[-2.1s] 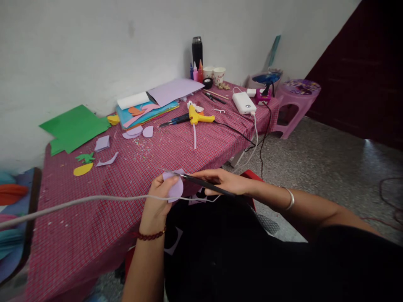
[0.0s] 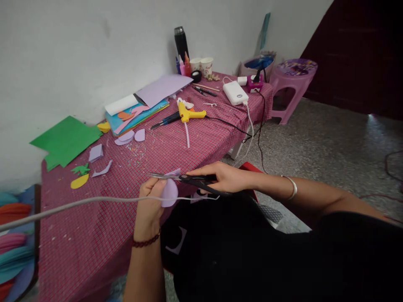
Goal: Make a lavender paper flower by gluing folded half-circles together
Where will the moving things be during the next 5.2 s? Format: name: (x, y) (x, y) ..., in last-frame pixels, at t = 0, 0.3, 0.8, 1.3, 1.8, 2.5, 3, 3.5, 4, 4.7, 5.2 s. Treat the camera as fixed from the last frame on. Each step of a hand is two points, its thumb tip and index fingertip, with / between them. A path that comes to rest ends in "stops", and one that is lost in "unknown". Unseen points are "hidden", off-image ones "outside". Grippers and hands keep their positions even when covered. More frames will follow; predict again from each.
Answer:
black-handled scissors: (190, 180) (187, 177) (187, 177) (186, 175) (169, 157) (162, 140) (134, 150) (134, 152) (138, 153) stops
stack of folded lavender paper circles: (169, 191) (168, 192) (169, 191) (166, 190) (143, 185) (105, 169) (116, 166) (118, 166) (123, 165) (127, 166) (130, 166)
arch-shaped lavender paper offcut: (176, 173) (173, 170) (172, 171) (172, 170) (155, 153) (144, 140) stops
left hand: (168, 179)/(168, 183) (171, 179)/(168, 186) (168, 179)/(169, 186) (170, 176)/(167, 189) (148, 175)/(145, 177) (102, 159)/(113, 158) (111, 158)/(113, 162) (110, 160)/(114, 163) (119, 157)/(122, 162) (123, 159)/(124, 161) (126, 158)/(127, 161)
right hand: (201, 193)/(185, 174) (201, 187)/(181, 171) (203, 183)/(182, 171) (201, 183)/(182, 170) (180, 170)/(165, 154) (171, 143)/(161, 138) (147, 158)/(130, 148) (147, 156)/(131, 149) (151, 156)/(137, 151) (151, 156)/(137, 152) (151, 159)/(138, 154)

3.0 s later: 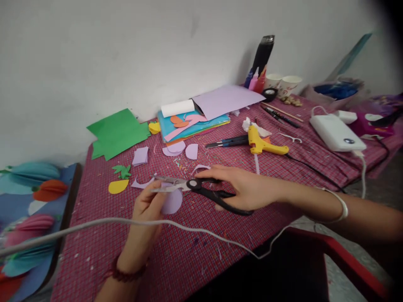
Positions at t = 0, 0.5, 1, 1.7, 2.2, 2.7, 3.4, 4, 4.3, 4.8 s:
black-handled scissors: (200, 186) (193, 186) (195, 186) (195, 186) (196, 189) (196, 190) (196, 192) (196, 174) (214, 142) (216, 145)
stack of folded lavender paper circles: (171, 199) (169, 193) (174, 194) (178, 195) (182, 199) (182, 199) (183, 201) (180, 197) (165, 197) (161, 206)
left hand: (169, 188)/(166, 188) (162, 185)/(164, 186) (173, 183)/(172, 186) (176, 185)/(175, 185) (181, 186)/(178, 187) (180, 188)/(178, 186) (179, 192)/(178, 190) (178, 186)/(177, 187) (170, 185)/(168, 179) (166, 192)/(170, 189)
right hand: (215, 205)/(194, 179) (208, 193)/(189, 176) (210, 192)/(193, 179) (211, 193)/(193, 180) (210, 197)/(193, 183) (210, 196)/(195, 188) (210, 200)/(195, 187) (212, 182)/(201, 175) (221, 153)/(216, 143) (221, 150)/(220, 148)

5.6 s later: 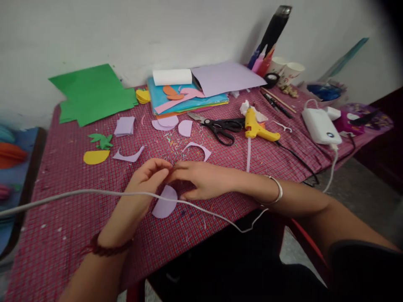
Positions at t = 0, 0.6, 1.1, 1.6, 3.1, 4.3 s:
stack of folded lavender paper circles: (166, 202) (166, 178) (166, 172) (166, 176) (180, 171) (180, 176)
left hand: (170, 170)/(168, 166) (168, 169)/(164, 166) (158, 161)/(162, 159) (168, 167)/(165, 161) (169, 168)/(170, 167) (175, 177)/(177, 176)
right hand: (180, 197)/(169, 187) (176, 168)/(173, 171) (173, 178)/(172, 175) (173, 184)/(173, 173) (173, 167)/(177, 167) (178, 160)/(176, 159)

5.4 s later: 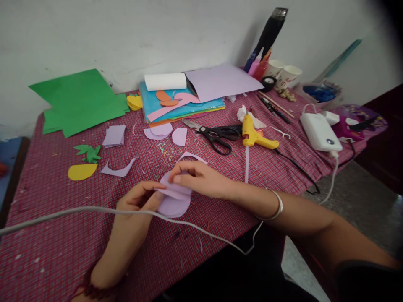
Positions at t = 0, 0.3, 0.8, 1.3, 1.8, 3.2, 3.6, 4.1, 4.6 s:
stack of folded lavender paper circles: (173, 195) (174, 197) (173, 188) (169, 194) (167, 183) (169, 191) (165, 185) (169, 185) (173, 200)
left hand: (165, 191)/(162, 185) (168, 191)/(164, 187) (164, 193)/(159, 180) (163, 198)/(156, 189) (157, 188)/(162, 183) (164, 195)/(166, 208) (161, 193)/(161, 211) (164, 195)/(159, 215) (167, 196)/(166, 207)
right hand: (174, 179)/(172, 183) (168, 193)/(170, 191) (171, 179)/(180, 186) (170, 181)/(176, 182) (173, 178)/(172, 183) (171, 184)/(190, 189) (172, 182)/(178, 181) (171, 189)/(174, 182) (169, 188)/(184, 195)

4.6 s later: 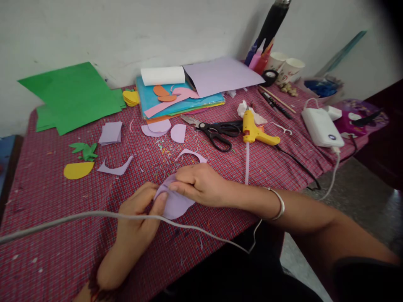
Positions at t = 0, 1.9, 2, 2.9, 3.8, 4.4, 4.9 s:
stack of folded lavender paper circles: (173, 198) (164, 190) (167, 191) (165, 187) (166, 197) (167, 197) (167, 192)
right hand: (168, 186)/(183, 193) (172, 187)/(158, 171) (173, 188)/(158, 173) (172, 181)/(178, 183) (171, 192)/(173, 195) (170, 192)/(174, 195) (171, 186)/(176, 189)

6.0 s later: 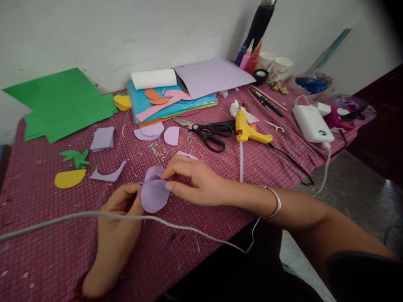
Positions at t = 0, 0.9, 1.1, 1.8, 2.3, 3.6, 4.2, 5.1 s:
stack of folded lavender paper circles: (154, 189) (157, 197) (158, 200) (166, 200) (164, 197) (164, 205) stops
left hand: (151, 193)/(146, 191) (151, 194)/(145, 181) (158, 199)/(152, 182) (160, 207)/(156, 207) (162, 201)/(155, 191) (165, 197)/(155, 192) (164, 196)/(156, 192) (159, 196)/(155, 189)
right hand: (165, 187)/(168, 187) (163, 188)/(169, 195) (166, 196)/(171, 201) (163, 183)/(170, 187) (161, 208)/(158, 193) (163, 204)/(161, 196) (168, 200)/(164, 198) (167, 193)/(166, 196)

